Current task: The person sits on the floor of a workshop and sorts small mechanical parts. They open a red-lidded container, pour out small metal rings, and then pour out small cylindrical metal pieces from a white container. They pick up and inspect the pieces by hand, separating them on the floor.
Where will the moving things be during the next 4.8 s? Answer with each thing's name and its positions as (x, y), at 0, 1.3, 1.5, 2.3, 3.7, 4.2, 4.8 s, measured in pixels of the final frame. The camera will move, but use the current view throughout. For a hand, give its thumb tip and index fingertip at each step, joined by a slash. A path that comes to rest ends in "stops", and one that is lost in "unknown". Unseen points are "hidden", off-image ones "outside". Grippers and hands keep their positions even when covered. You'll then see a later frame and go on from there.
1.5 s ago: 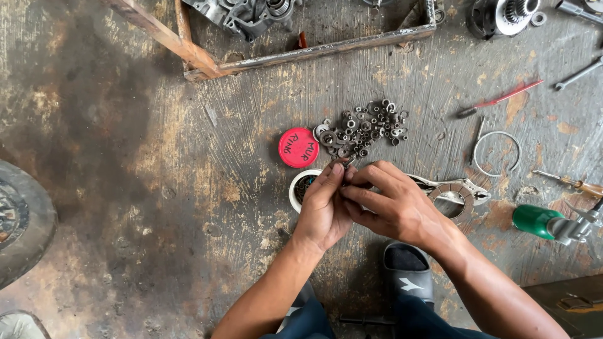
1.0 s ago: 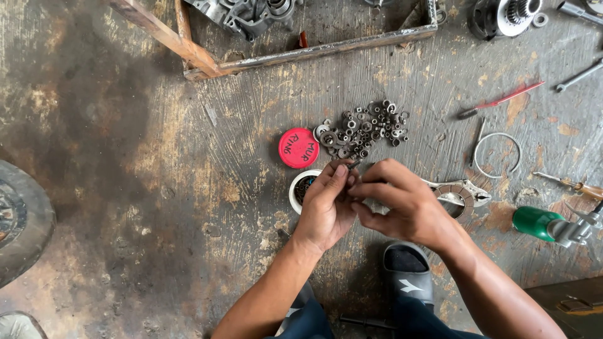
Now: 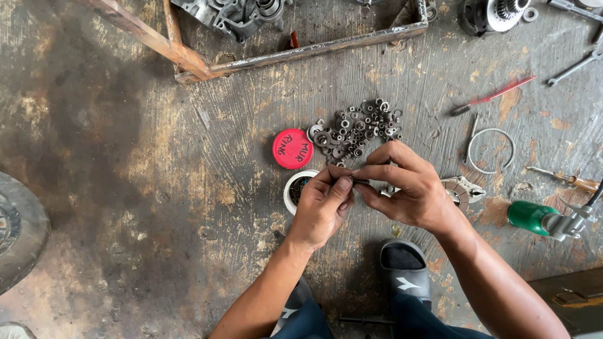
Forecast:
small dark bolt: (358, 181) (333, 191) (333, 195) (294, 180) (286, 168) stops
bunch of metal nuts and washers: (357, 130) (357, 130) (357, 130) (357, 130) (356, 136) (370, 129) (370, 129)
left hand: (347, 183)/(351, 177) (333, 199)/(331, 195) (335, 201)/(330, 196) (301, 181)/(295, 178) (299, 163)/(294, 159) stops
right hand: (358, 181)/(358, 177) (341, 188)/(338, 186) (341, 189)/(339, 187) (344, 153)/(346, 141) (330, 153)/(342, 132) (302, 199)/(302, 194) (372, 177)/(380, 160)

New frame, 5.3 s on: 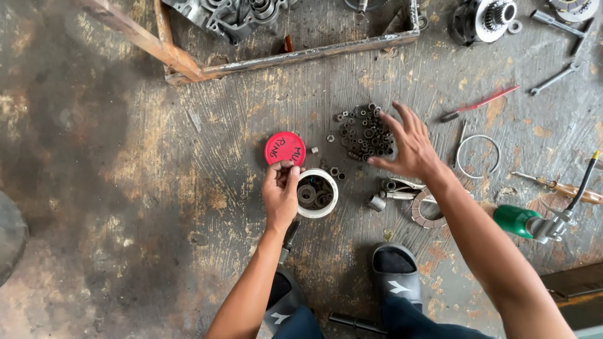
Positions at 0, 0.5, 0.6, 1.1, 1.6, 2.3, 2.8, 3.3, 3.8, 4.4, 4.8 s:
bunch of metal nuts and washers: (366, 132) (357, 136) (355, 137) (359, 132) (338, 154) (359, 134) (359, 134) (359, 134) (350, 129) (356, 132) (369, 123)
right hand: (366, 162)/(380, 110) (349, 159)/(342, 136) (347, 154)/(344, 137) (351, 131)/(353, 118) (326, 153)/(323, 145) (296, 196)/(294, 190) (298, 197)/(297, 189) (369, 161)/(384, 103) (340, 146)/(336, 127) (352, 129)/(354, 126) (358, 120)/(362, 119)

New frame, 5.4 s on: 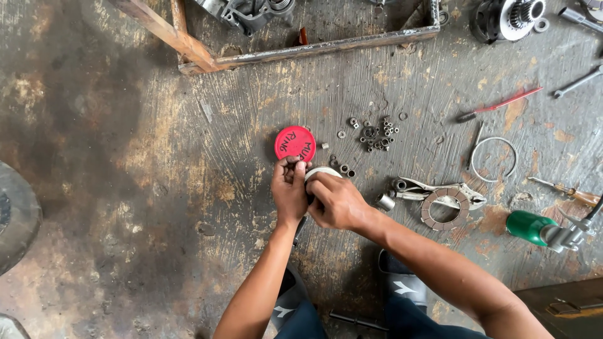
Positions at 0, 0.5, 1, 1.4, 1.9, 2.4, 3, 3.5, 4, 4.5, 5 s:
left hand: (302, 164)/(299, 160) (303, 163)/(300, 159) (303, 163)/(300, 158) (303, 163)/(300, 158) (300, 163)/(298, 160) (300, 164)/(297, 160) (302, 164)/(299, 159) (294, 175)/(291, 170) stops
right hand: (312, 198)/(309, 193) (376, 156)/(384, 104) (352, 139)/(358, 131) (357, 129)/(371, 132) (302, 175)/(307, 182) (349, 165)/(350, 133) (385, 162)/(390, 154) (346, 177)/(335, 150) (344, 166)/(342, 152) (337, 164)/(338, 157) (342, 166)/(341, 160)

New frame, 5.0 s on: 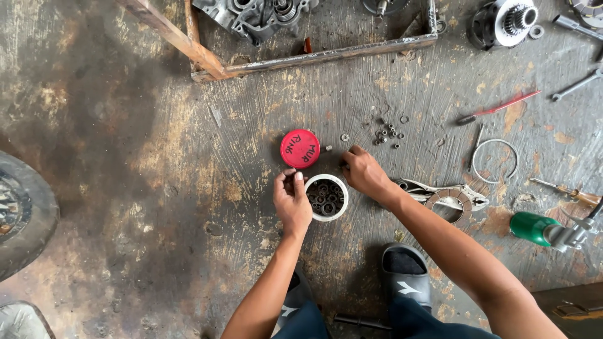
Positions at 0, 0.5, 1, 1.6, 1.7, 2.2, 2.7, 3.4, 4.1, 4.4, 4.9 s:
bunch of metal nuts and washers: (387, 134) (387, 134) (387, 134) (387, 134) (387, 134) (387, 134) (387, 134) (383, 135) (381, 138) (390, 133) (343, 194)
left hand: (299, 176)/(295, 172) (300, 171)/(296, 167) (304, 169)/(299, 165) (304, 170)/(300, 166) (304, 171)/(300, 165) (304, 171)/(300, 168) (304, 171)/(301, 167) (305, 171)/(301, 166) (310, 165)/(306, 160) (319, 159)/(314, 155) (316, 160)/(313, 156)
right hand: (345, 169)/(344, 162) (360, 162)/(358, 155) (351, 167)/(349, 158) (356, 170)/(354, 163) (356, 172)/(355, 165) (324, 213)/(322, 212) (334, 152)/(332, 152) (365, 150)/(373, 119) (381, 145)/(378, 134) (380, 141)/(388, 131) (337, 197)/(330, 185)

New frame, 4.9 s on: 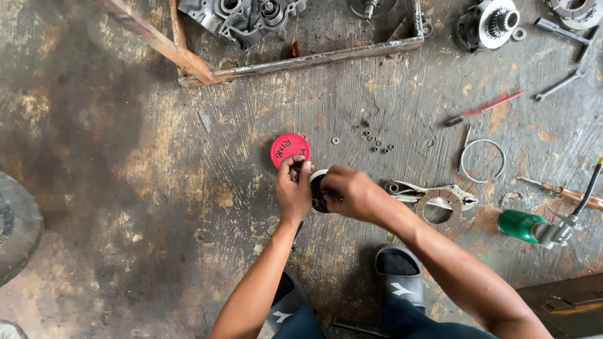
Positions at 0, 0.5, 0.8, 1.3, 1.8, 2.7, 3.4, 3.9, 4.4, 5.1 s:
right hand: (328, 200)/(321, 189) (381, 156)/(387, 142) (390, 155)/(393, 144) (387, 151)/(386, 144) (379, 147)/(380, 142) (369, 147)/(374, 138) (354, 171)/(347, 171) (370, 154)/(375, 139) (369, 131)/(369, 124) (338, 144)/(335, 139)

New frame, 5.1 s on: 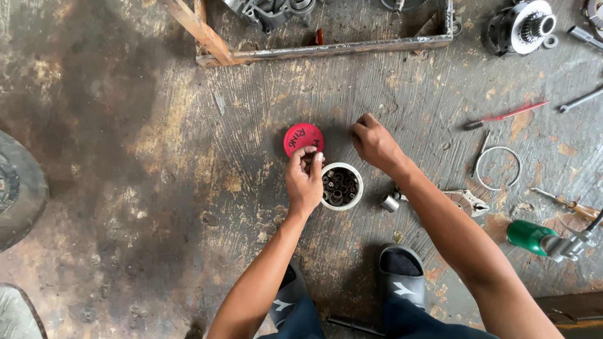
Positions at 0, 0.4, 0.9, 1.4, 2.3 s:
red lid marked MUR RING: (303, 141) (303, 141) (300, 139) (334, 188) (373, 151)
white round container: (340, 186) (340, 186) (340, 186) (329, 198) (363, 162)
left hand: (320, 155)/(315, 150) (282, 154)/(277, 150) (305, 190)/(300, 187) (311, 191)/(308, 190) (348, 154)/(346, 153)
right hand: (354, 138)/(351, 133) (333, 201)/(335, 194) (316, 159)/(296, 126) (358, 206)/(324, 176) (372, 178)/(371, 127)

